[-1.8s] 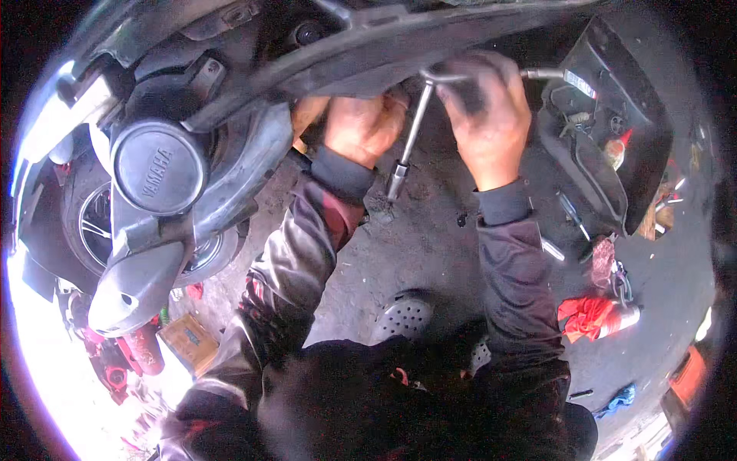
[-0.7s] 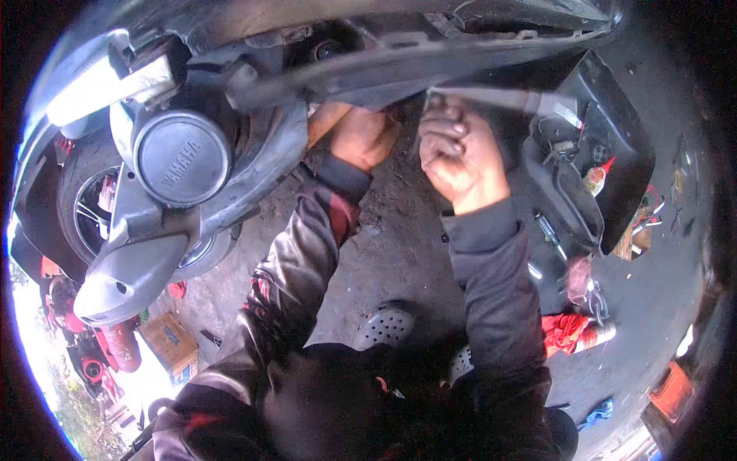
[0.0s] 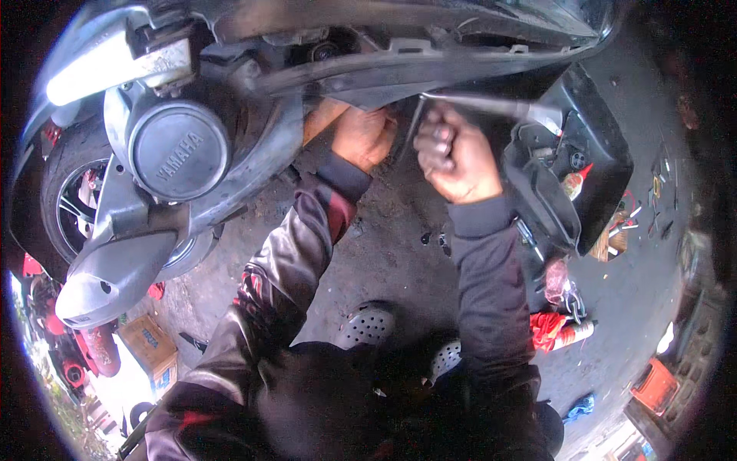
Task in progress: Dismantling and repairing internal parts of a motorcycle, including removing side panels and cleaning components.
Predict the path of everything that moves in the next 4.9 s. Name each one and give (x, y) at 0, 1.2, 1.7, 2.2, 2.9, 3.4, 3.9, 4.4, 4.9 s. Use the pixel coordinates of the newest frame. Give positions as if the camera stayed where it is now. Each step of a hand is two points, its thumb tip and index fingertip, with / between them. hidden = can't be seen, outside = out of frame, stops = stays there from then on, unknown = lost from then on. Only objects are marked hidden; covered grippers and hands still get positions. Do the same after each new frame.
Y-shaped socket wrench: (424, 97) (430, 84) (431, 90) (431, 95) (425, 95) (418, 97) (406, 87) (435, 134) (442, 140)
left hand: (396, 83)/(407, 76) (393, 82)/(408, 73) (387, 79)/(403, 69) (416, 117)/(424, 112) (412, 128)/(423, 160) (388, 143)/(394, 188) (386, 150)/(395, 193) (423, 200)/(421, 227) (423, 189)/(423, 194)
right hand: (445, 101)/(428, 114) (445, 88)/(434, 90) (426, 123)/(455, 98) (449, 92)/(437, 115) (553, 45)/(536, 81) (551, 61)/(518, 83) (511, 72)/(494, 80) (476, 117)/(447, 111) (454, 131)/(446, 133)

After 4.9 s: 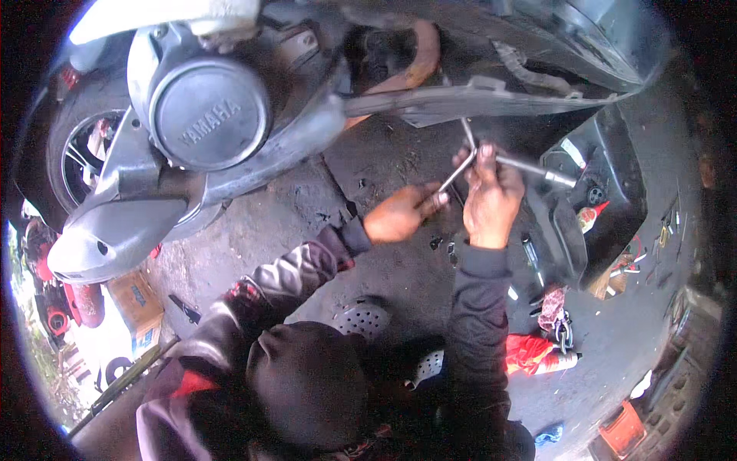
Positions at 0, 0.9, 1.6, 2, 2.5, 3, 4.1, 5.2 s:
Y-shaped socket wrench: (476, 153) (476, 121) (484, 119) (494, 119) (495, 122) (504, 111) (498, 118) (519, 113)
left hand: (448, 198)/(445, 201) (451, 150)/(451, 147) (461, 147)/(464, 144) (471, 138)/(473, 133) (488, 131)/(493, 126) (468, 148)/(465, 144) (490, 140)/(490, 132) (490, 138)/(498, 125)
right hand: (490, 148)/(481, 147) (565, 134)/(555, 142) (530, 164)/(531, 168) (522, 160)/(524, 161) (467, 172)/(473, 166) (593, 117)/(577, 117) (498, 176)/(512, 164) (525, 152)/(529, 152)

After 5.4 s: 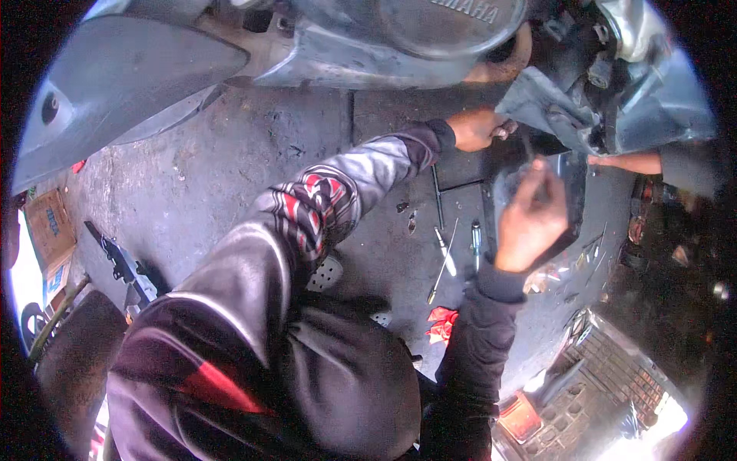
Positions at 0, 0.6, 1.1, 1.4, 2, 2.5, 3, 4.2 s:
Y-shaped socket wrench: (524, 134) (529, 132) (530, 126) (523, 119) (481, 90) (453, 174) (429, 206) (429, 206)
left hand: (499, 134)/(504, 130) (500, 138)/(500, 130) (510, 125)/(503, 130) (491, 115)/(474, 132) (477, 116)/(448, 137) (434, 206)/(422, 202) (400, 238)/(396, 231) (347, 285)/(346, 270)
right hand: (537, 163)/(540, 164) (562, 160)/(558, 160) (600, 165)/(573, 162) (609, 166)/(577, 157) (573, 140)/(561, 131) (536, 210)/(512, 209) (443, 370)/(446, 370) (440, 363)/(450, 345)

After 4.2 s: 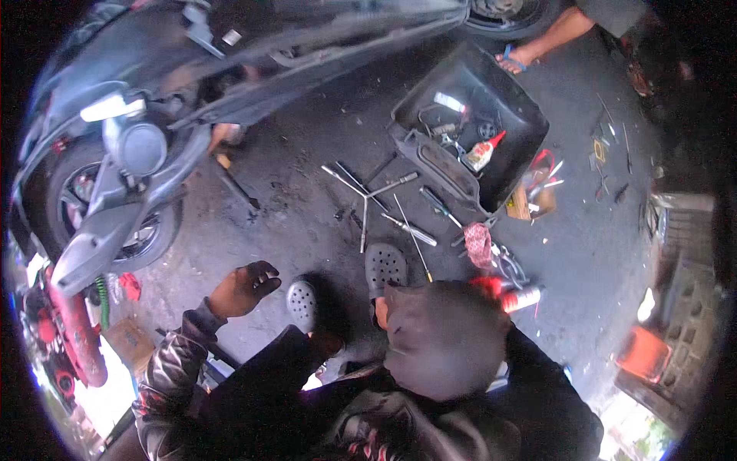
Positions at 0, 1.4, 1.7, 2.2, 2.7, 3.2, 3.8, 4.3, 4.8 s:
red cloth rag: (489, 288) (526, 389) (499, 218) (434, 239) (434, 239) (434, 239) (434, 239) (434, 239) hidden
black Yamaha scooter: (190, 81) (190, 81) (190, 81) (184, 69) (260, 75) (267, 67) (286, 55) (265, 66) (277, 42)
black plastic storage bin: (470, 133) (470, 133) (470, 133) (470, 133) (470, 133) (470, 133) (453, 130) (446, 150) (486, 202)
left hand: (274, 286)/(274, 277) outside/(500, 406) outside unknown
right hand: (479, 338)/(482, 315) outside/(522, 438) (488, 251)/(519, 204) (359, 17)/(373, 48) (422, 49)/(415, 60) (427, 49)/(421, 55) (398, 122)/(425, 114) (398, 174)/(424, 149) (435, 104)/(462, 87)

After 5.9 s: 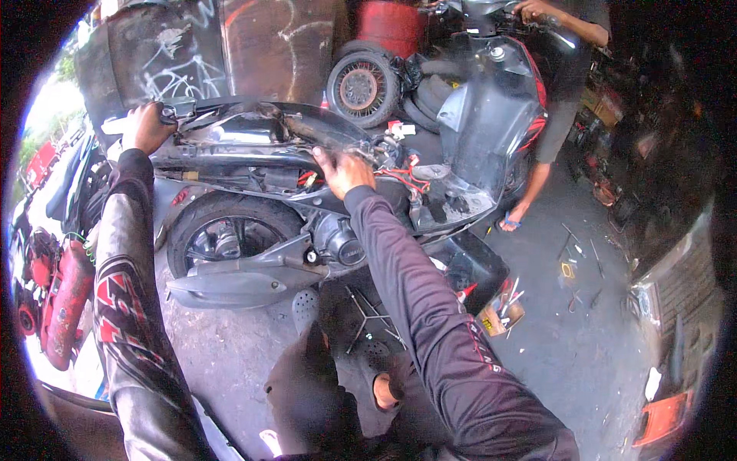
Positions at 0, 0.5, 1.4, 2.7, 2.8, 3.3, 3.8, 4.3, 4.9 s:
black Yamaha scooter: (357, 198) (354, 203) (359, 201) (345, 199) (345, 199) (346, 198) (344, 202) (344, 200) (344, 210)
left hand: (170, 125)/(161, 115) (172, 124)/(163, 110) (172, 128)/(165, 111) (174, 120)/(163, 111) (176, 118)/(164, 109) (175, 122)/(161, 112) (173, 121)/(160, 110) (174, 123)/(167, 109) (176, 121)/(171, 98)
right hand: (318, 152)/(331, 160) (321, 155)/(336, 161) (318, 158)/(341, 170) (318, 152)/(344, 167) (321, 150)/(341, 163) (320, 150)/(342, 157) (316, 152)/(341, 161) (319, 153)/(342, 166) (324, 161)/(346, 170)

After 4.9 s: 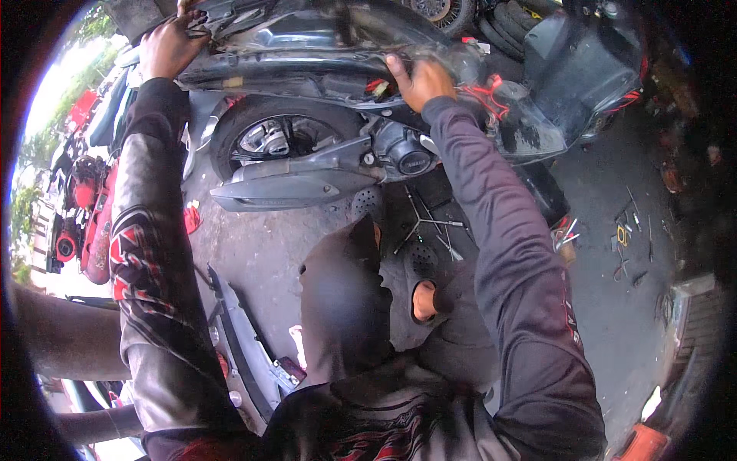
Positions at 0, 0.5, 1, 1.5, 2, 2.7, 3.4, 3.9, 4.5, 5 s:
black Yamaha scooter: (409, 113) (405, 115) (413, 115) (406, 117) (426, 122) stops
long metal bolt: hidden hidden hidden hidden hidden hidden hidden (517, 216) (586, 169) (416, 184)
left hand: (203, 33)/(194, 13) (190, 34)/(176, 20) (190, 43)/(178, 31) (182, 49)/(171, 37) (249, 95)/(245, 67) (347, 273)/(346, 265) (297, 283)/(296, 276) (295, 272)/(296, 265) (228, 188)/(237, 200) (218, 211)/(230, 201)
right hand: (387, 61)/(414, 73) (377, 64)/(405, 85) (386, 69)/(398, 80) (508, 163)/(510, 158) (528, 233)/(543, 221) (504, 245)/(510, 260) (519, 231)/(518, 230) (521, 221)/(523, 220) (592, 181)/(597, 169) (430, 196)/(425, 187)

